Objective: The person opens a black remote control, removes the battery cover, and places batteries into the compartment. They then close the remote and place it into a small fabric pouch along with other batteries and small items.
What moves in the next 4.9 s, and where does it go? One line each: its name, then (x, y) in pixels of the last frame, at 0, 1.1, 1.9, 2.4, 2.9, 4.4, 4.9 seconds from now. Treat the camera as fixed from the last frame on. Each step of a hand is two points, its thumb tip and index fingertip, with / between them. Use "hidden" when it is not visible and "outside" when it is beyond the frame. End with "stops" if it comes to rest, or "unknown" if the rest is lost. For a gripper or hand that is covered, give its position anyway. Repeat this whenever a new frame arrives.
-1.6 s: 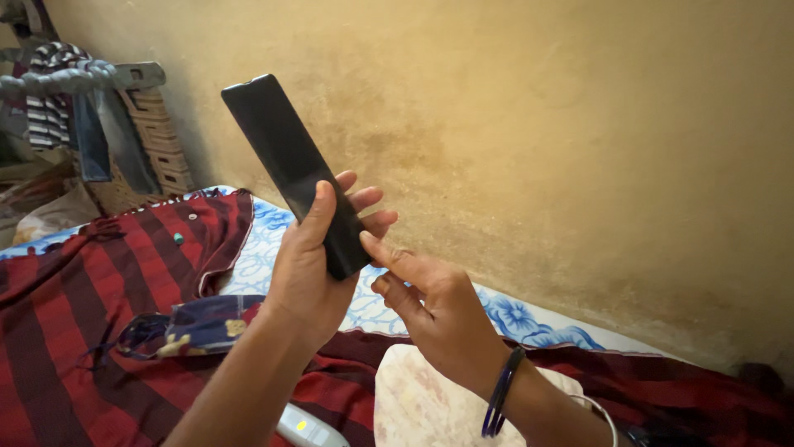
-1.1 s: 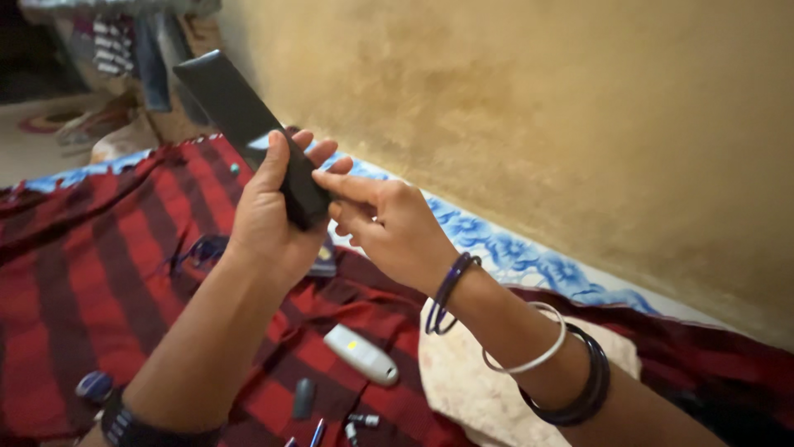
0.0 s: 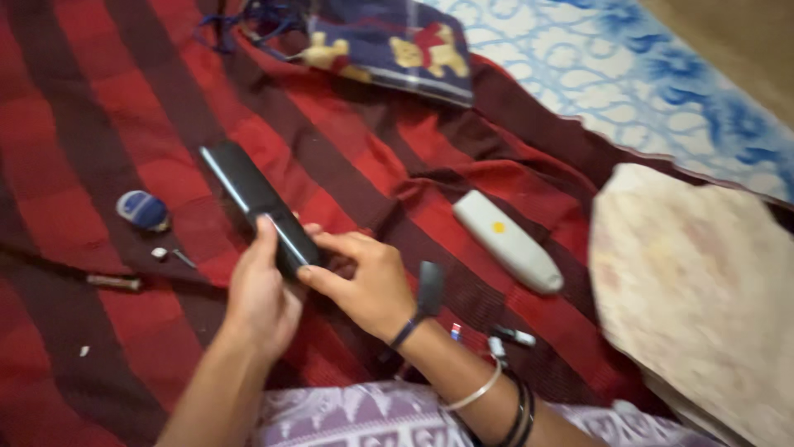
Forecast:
slim black remote control: (258, 209) (277, 210) (284, 220) (279, 213) (277, 209) (275, 183) (274, 189)
left hand: (254, 220)/(293, 219) (294, 244)/(299, 248) (296, 257)/(306, 266) (287, 255)/(296, 259) (298, 260)/(294, 256) (272, 230)/(284, 231) (284, 240)/(288, 236)
right hand: (303, 274)/(313, 238) (301, 276)/(310, 249) (323, 287)/(322, 265) (308, 277)/(316, 254) (308, 273)/(312, 250) (292, 252)/(299, 225) (292, 253)/(297, 228)

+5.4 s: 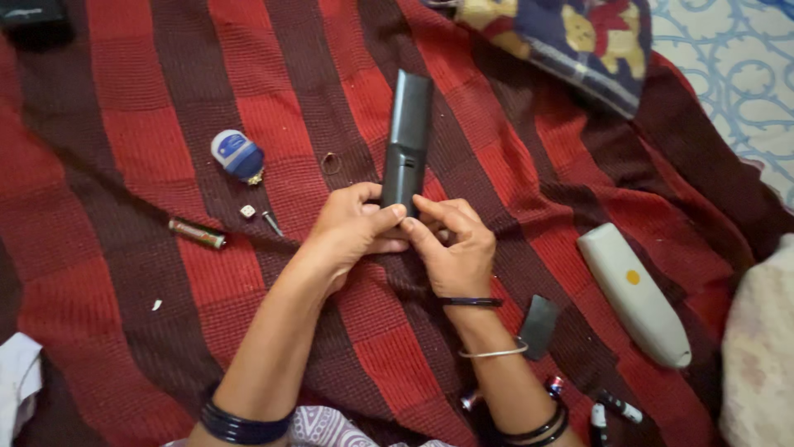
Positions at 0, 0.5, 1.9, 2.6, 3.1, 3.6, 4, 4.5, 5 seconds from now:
slim black remote control: (407, 148) (404, 150) (404, 145) (413, 149) (403, 140) (398, 148) (396, 147) (399, 153) (405, 164)
left hand: (401, 205)/(400, 200) (387, 199)/(397, 200) (396, 204)/(401, 193) (399, 208)/(412, 200) (409, 205)/(411, 204) (398, 204)/(407, 200) (405, 199)/(404, 198) (400, 192)/(408, 212) (406, 191)/(410, 171)
right hand: (407, 222)/(418, 197) (410, 215)/(422, 191) (415, 210)/(423, 187) (416, 207)/(436, 187) (423, 204)/(432, 186) (428, 213)/(430, 197) (426, 212)/(428, 194) (418, 217)/(431, 191) (425, 226)/(431, 204)

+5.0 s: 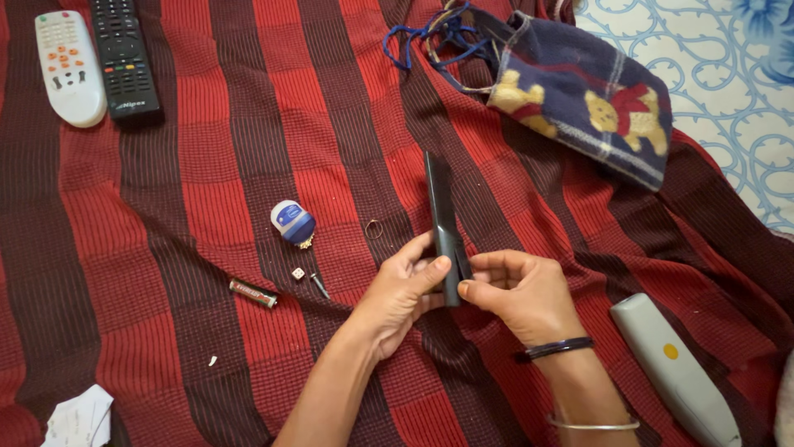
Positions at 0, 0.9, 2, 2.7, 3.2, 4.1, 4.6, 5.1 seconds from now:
left hand: (447, 256)/(448, 234) (449, 257)/(453, 231) (434, 255)/(452, 252) (451, 283)/(452, 248) (443, 267)/(448, 236) (434, 252)/(448, 250) (440, 252)/(449, 247) (429, 248)/(442, 246)
right hand: (464, 288)/(469, 265) (464, 296)/(475, 275) (466, 305)/(466, 274) (464, 296)/(471, 268) (481, 277)/(477, 260) (442, 293)/(462, 282) (449, 294)/(468, 290) (445, 296)/(463, 277)

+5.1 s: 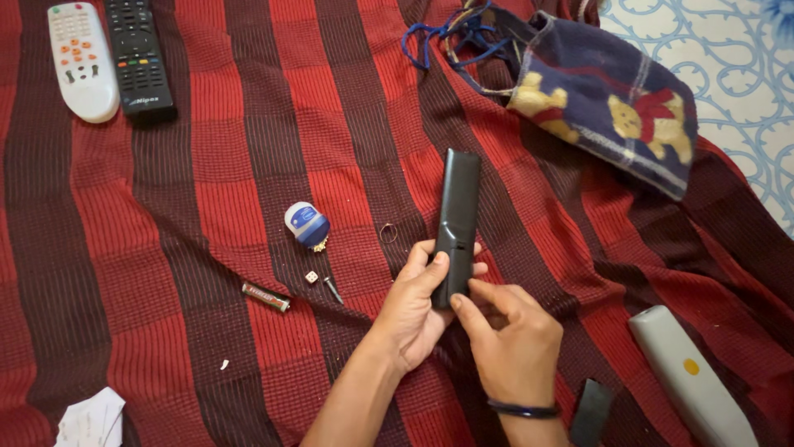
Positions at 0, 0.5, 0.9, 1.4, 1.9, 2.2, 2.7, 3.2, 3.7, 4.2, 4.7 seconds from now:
slim black remote control: (457, 228) (451, 225) (452, 222) (451, 215) (453, 207) (455, 205) stops
left hand: (441, 249)/(454, 246) (435, 248)/(450, 243) (452, 264)/(457, 240) (448, 247)/(463, 241) (457, 254)/(463, 241) (458, 253)/(465, 240) (458, 253)/(466, 242) (451, 253)/(461, 243) (452, 251)/(465, 238) (441, 245)/(464, 238) (443, 244)/(464, 235)
right hand: (456, 298)/(474, 279) (456, 298)/(467, 274) (468, 289)/(469, 268) (462, 280)/(469, 261) (462, 277)/(470, 259) (461, 277)/(469, 260) (461, 270)/(469, 262) (456, 268)/(463, 262) (464, 265)/(467, 262) stops

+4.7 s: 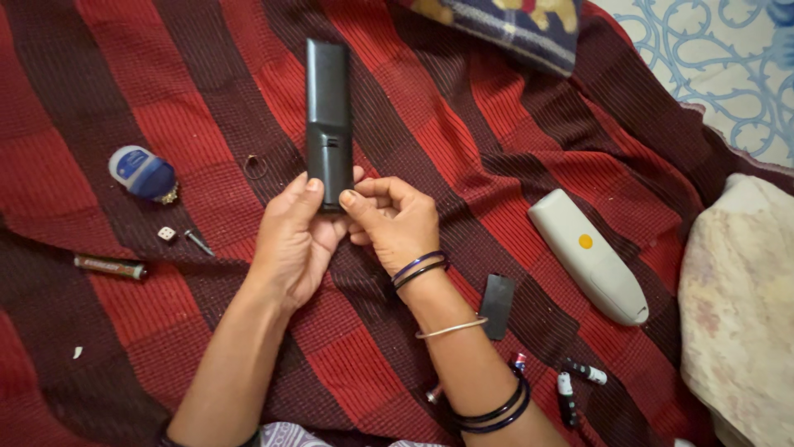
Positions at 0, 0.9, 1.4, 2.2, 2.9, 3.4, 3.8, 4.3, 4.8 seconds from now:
slim black remote control: (329, 123) (331, 121) (330, 127) (325, 126) (324, 132) (321, 129) (300, 162) (292, 140) (304, 132)
left hand: (313, 173)/(342, 160) (321, 173)/(346, 161) (294, 167)/(339, 157) (324, 177)/(344, 166) (321, 176)/(338, 164) (321, 180)/(337, 166) (308, 213)/(316, 195) (302, 194)/(308, 174) (323, 196)/(321, 168)
right hand: (346, 193)/(353, 189) (341, 193)/(354, 191) (352, 190)/(358, 190) (355, 191)/(358, 194) (359, 194)/(354, 190) (365, 205)/(360, 191) (363, 210)/(361, 191) (359, 211)/(359, 193) (360, 195)/(354, 194)

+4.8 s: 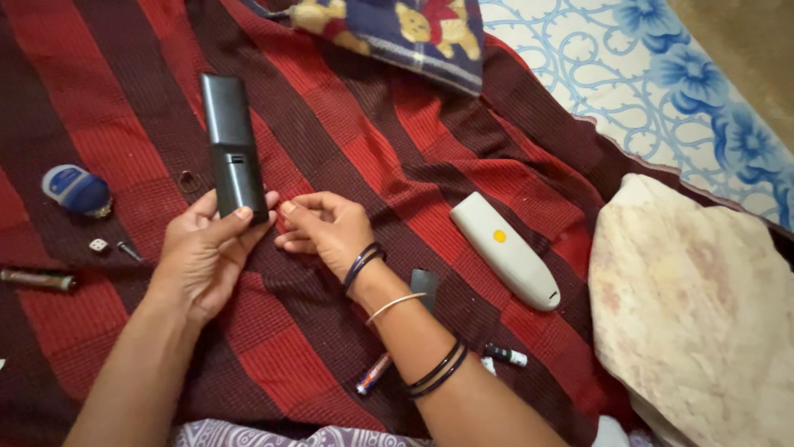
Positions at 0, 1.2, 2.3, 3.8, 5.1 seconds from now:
slim black remote control: (233, 148) (247, 152) (244, 145) (235, 130) (288, 143)
blue and white oval keychain: (77, 190) (77, 190) (77, 190) (77, 190) (115, 183)
left hand: (254, 206)/(255, 182) (262, 214)/(263, 189) (253, 210)/(266, 188) (255, 217)/(250, 188) (196, 233)/(118, 179)
right hand: (294, 205)/(291, 206) (273, 204)/(280, 202) (263, 218)/(276, 185) (266, 210)/(274, 185) (330, 228)/(346, 194)

